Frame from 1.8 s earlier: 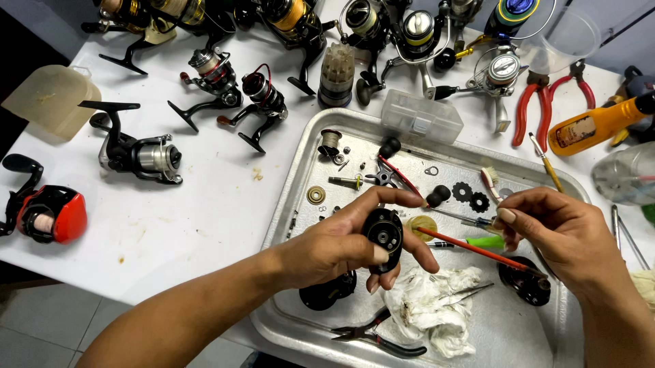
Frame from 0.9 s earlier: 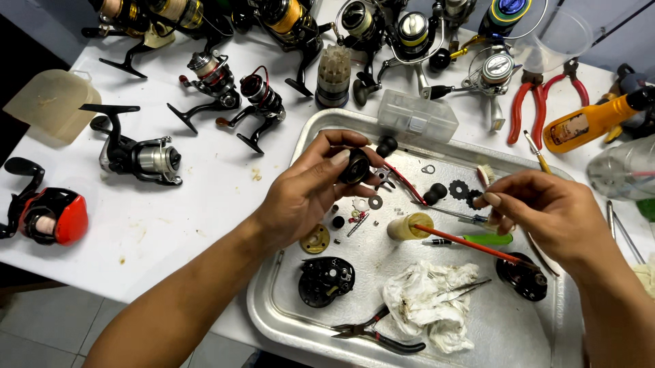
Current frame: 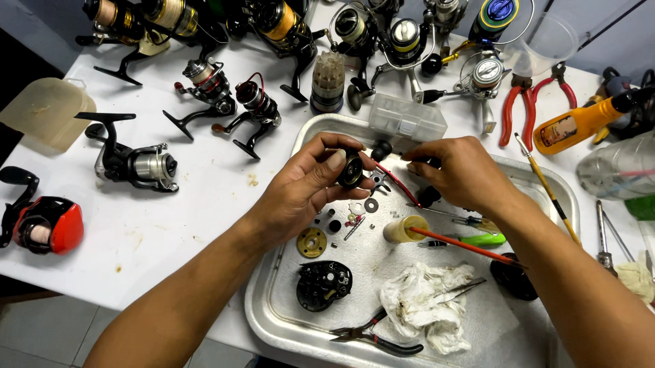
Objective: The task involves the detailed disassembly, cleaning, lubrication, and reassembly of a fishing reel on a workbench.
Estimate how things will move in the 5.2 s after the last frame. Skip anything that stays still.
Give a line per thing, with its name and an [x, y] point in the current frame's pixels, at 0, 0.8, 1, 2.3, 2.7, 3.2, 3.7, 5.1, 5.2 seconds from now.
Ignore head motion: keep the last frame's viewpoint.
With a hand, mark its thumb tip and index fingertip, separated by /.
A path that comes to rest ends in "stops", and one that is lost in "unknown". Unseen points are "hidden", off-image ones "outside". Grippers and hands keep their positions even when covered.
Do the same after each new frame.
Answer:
black oval reel side plate: [350, 170] [359, 176] [359, 178] [363, 195] [363, 193] [363, 192] [371, 204] [328, 111] [315, 101]
left hand: [339, 158]/[356, 149] [348, 163]/[363, 156] [345, 162]/[364, 158] [340, 175]/[367, 175] [341, 172]/[368, 174] [341, 174]/[368, 173] [351, 191]/[380, 182] [299, 80]/[340, 91] [284, 68]/[329, 79]
right hand: [413, 167]/[404, 157] [450, 189]/[445, 178] [461, 198]/[456, 188] [580, 230]/[583, 213] [589, 234]/[593, 215] [593, 233]/[593, 216] [593, 227]/[592, 208] [415, 197]/[418, 182] [421, 195]/[423, 181]

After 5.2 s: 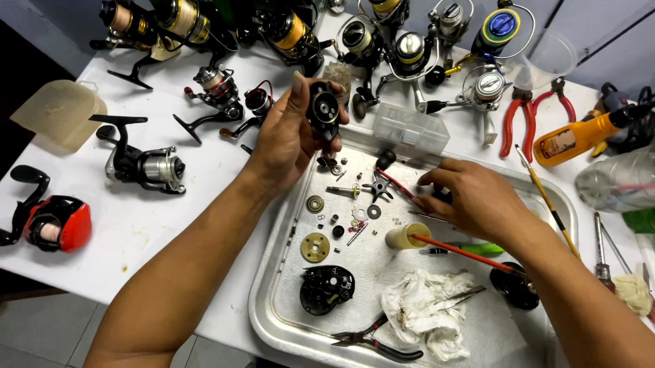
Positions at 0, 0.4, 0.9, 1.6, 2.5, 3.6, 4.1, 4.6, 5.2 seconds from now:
black oval reel side plate: [323, 108] [333, 113] [369, 143] [349, 158] [353, 176] [368, 179] [363, 174] stops
left hand: [296, 76]/[337, 88] [312, 86]/[343, 95] [358, 136]/[375, 122] [339, 135]/[359, 140] [351, 145]/[377, 162] [366, 176]/[377, 160] [358, 156]/[379, 160] [352, 148]/[378, 155] [350, 147]/[382, 161]
right hand: [424, 202]/[425, 189] [418, 206]/[415, 194] [431, 199]/[428, 185] [495, 232]/[492, 216] [500, 227]/[499, 217] [498, 225]/[499, 215] [493, 207]/[494, 193] [415, 185]/[414, 171] [406, 180]/[414, 182]

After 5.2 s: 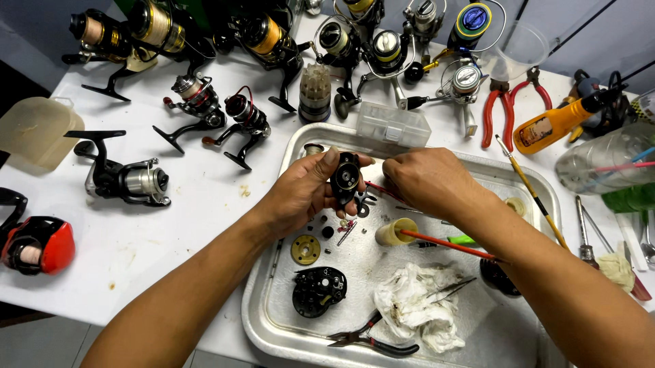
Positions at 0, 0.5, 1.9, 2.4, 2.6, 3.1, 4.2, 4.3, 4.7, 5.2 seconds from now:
black oval reel side plate: [346, 178] [347, 183] [340, 208] [345, 210] [345, 205] [357, 202] [344, 185] stops
left hand: [335, 149]/[367, 160] [333, 152]/[369, 162] [311, 165]/[368, 187] [314, 179]/[368, 186] [323, 203]/[365, 184] [377, 237]/[365, 179] [341, 181]/[361, 154] [344, 185]/[362, 154] [351, 185]/[363, 160] [346, 187]/[361, 159]
right hand: [393, 178]/[401, 179] [396, 183]/[402, 176] [399, 184]/[401, 177] [401, 187]/[401, 178] [408, 181]/[404, 166] [462, 177]/[461, 166] [526, 217]/[524, 211] [527, 217]/[524, 210] [524, 219]/[521, 212] [517, 220]/[517, 213]

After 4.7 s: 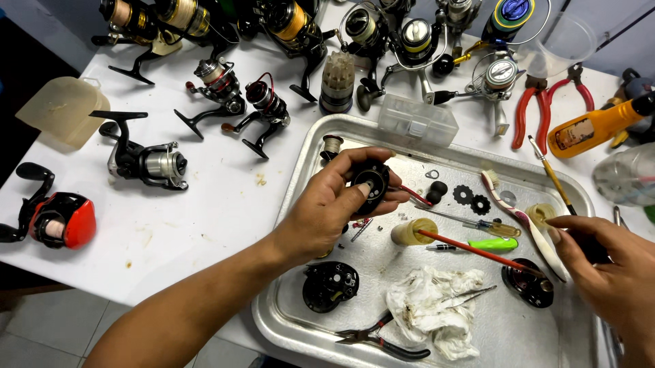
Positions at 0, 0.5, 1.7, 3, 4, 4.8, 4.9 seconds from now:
black oval reel side plate: [369, 185] [366, 185] [479, 314] [421, 306] [434, 307] [446, 301] [446, 302]
left hand: [372, 183]/[387, 158] [367, 185]/[384, 157] [462, 322]/[512, 303] [417, 327]/[426, 292] [436, 327]/[434, 291] [463, 293]/[445, 281] [457, 288]/[445, 282]
right hand: [556, 231]/[553, 222] [549, 231]/[549, 224] [502, 315]/[488, 285] [444, 290]/[445, 281] [490, 276]/[500, 276] [454, 289]/[443, 289] [453, 288]/[441, 286]

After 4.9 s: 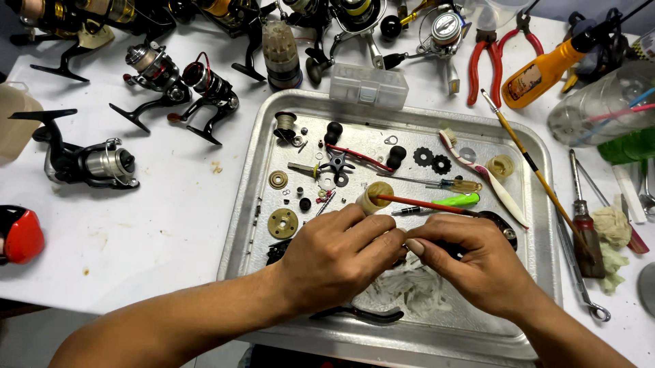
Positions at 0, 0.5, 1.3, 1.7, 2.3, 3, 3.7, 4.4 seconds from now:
left hand: [405, 242]/[395, 238] [404, 242]/[396, 240] [401, 240]/[390, 241] [404, 251]/[389, 249] [399, 251]/[383, 256] [392, 246]/[380, 253] [380, 239]/[378, 243] [369, 246]/[363, 241]
right hand: [409, 245]/[400, 246] [408, 247]/[404, 249] [410, 246]/[405, 242] [409, 250]/[408, 251] [409, 245]/[407, 247] [407, 249]/[403, 249] [396, 240]/[394, 236] [399, 250]/[403, 250]

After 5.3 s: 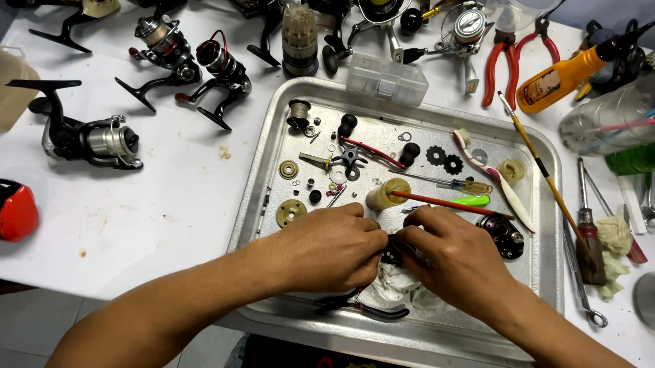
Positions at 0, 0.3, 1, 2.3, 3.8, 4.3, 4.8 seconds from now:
left hand: [383, 260]/[367, 253] [382, 259]/[366, 253] [376, 271]/[365, 261] [369, 277]/[366, 265] [401, 243]/[403, 242] [402, 248]/[410, 239] [405, 252]/[409, 243]
right hand: [400, 246]/[403, 239] [399, 247]/[398, 238] [410, 260]/[404, 244] [395, 241]/[394, 232] [416, 251]/[410, 240] [420, 245]/[417, 240] [419, 253]/[416, 243]

